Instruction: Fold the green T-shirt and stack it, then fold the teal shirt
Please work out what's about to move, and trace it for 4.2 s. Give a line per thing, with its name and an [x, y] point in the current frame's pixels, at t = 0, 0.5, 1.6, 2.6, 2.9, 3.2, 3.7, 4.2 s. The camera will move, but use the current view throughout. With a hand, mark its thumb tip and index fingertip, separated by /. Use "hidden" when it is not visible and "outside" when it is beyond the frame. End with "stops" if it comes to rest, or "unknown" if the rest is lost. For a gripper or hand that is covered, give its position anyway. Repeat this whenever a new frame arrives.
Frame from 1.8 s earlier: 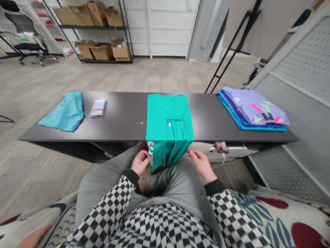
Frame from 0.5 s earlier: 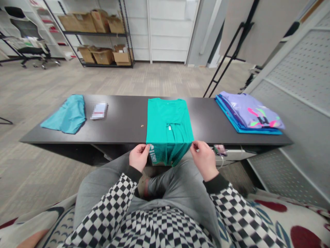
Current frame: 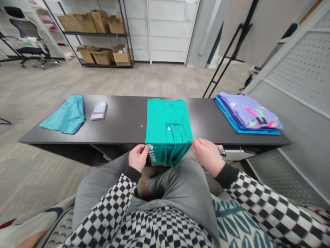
left hand: [150, 145]/[149, 148] [153, 143]/[155, 138] [152, 145]/[154, 138] [157, 147]/[162, 133] [177, 147]/[176, 137] [179, 145]/[177, 142] [174, 144]/[173, 146] [176, 146]/[184, 137]
right hand: [193, 144]/[195, 147] [194, 146]/[193, 147] [198, 144]/[200, 146] [191, 146]/[189, 130] [188, 141]/[185, 127] [186, 141]/[183, 127] [187, 148]/[185, 126] [187, 145]/[184, 129]

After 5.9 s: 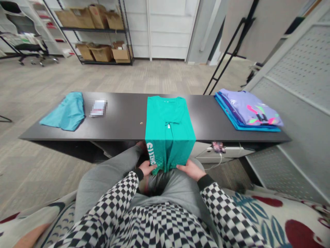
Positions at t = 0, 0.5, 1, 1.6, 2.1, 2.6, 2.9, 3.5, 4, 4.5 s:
green T-shirt: [169, 134] [169, 145] [169, 146] [170, 138] [171, 126] [172, 123] [171, 119] [171, 124] [169, 118] [168, 121]
left hand: [160, 166]/[158, 165] [155, 179]/[156, 174] [152, 182]/[151, 175] [144, 176]/[151, 163] [140, 139]/[150, 136] [155, 105]/[155, 105] [158, 90]/[156, 89] [159, 104]/[159, 95] [154, 143]/[159, 131] [147, 142]/[155, 140]
right hand: [176, 165]/[173, 160] [181, 187]/[177, 183] [188, 185]/[187, 173] [202, 178]/[193, 162] [207, 141]/[199, 136] [190, 106]/[187, 107] [185, 90]/[183, 93] [184, 104]/[186, 97] [180, 137]/[175, 123] [192, 141]/[187, 140]

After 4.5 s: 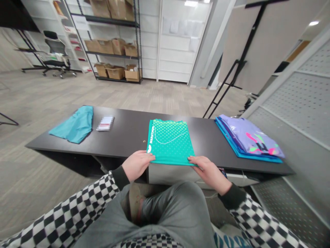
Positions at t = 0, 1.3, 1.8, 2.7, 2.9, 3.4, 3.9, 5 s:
green T-shirt: [171, 142] [169, 143] [170, 138] [167, 139] [166, 137] [171, 138] stops
left hand: [148, 162]/[156, 161] [164, 125]/[162, 126] [152, 145]/[154, 145] [161, 146]/[159, 135] [167, 148]/[161, 137] [164, 126]/[165, 120] [163, 138]/[154, 137] [160, 132]/[160, 125]
right hand: [193, 166]/[188, 164] [183, 118]/[183, 120] [188, 150]/[189, 150] [172, 156]/[172, 143] [181, 150]/[178, 139] [163, 139]/[176, 133] [180, 145]/[178, 131] [160, 139]/[169, 132]

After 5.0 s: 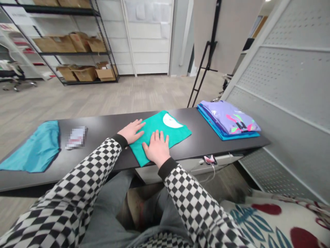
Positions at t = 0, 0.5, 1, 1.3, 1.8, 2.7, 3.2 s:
green T-shirt: [159, 134] [154, 135] [156, 133] [153, 135] [156, 138] [173, 139] [178, 140]
left hand: [143, 133]/[143, 124] [146, 144]/[135, 134] [145, 145]/[144, 133] [152, 148]/[143, 137] [153, 152]/[149, 141] [173, 135]/[165, 126] [176, 139]/[164, 131]
right hand: [144, 141]/[152, 131] [152, 145]/[154, 132] [140, 160]/[146, 143] [154, 166]/[150, 147] [167, 161]/[161, 147] [176, 138]/[177, 128] [198, 156]/[194, 162]

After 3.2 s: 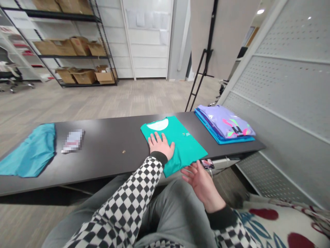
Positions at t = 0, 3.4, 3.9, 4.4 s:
green T-shirt: [176, 143] [209, 163] [216, 133] [222, 118]
right hand: [196, 160]/[191, 166] [243, 162]/[234, 156] [257, 132]/[244, 127] [249, 121]/[242, 116]

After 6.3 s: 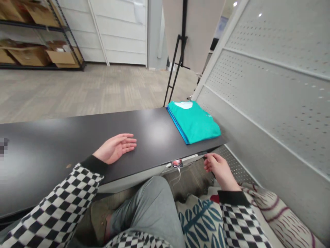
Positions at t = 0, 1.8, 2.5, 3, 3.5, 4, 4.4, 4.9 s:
light teal-blue shirt: hidden outside [78, 152] [77, 167] [80, 147] [80, 160] [87, 161] [84, 165]
right hand: [204, 154]/[205, 156] [120, 161]/[123, 149] [121, 161]/[124, 149] [103, 160]/[103, 159] [134, 135]/[134, 131] [107, 158]/[107, 157] [119, 147]/[121, 146] [93, 167]/[91, 152]

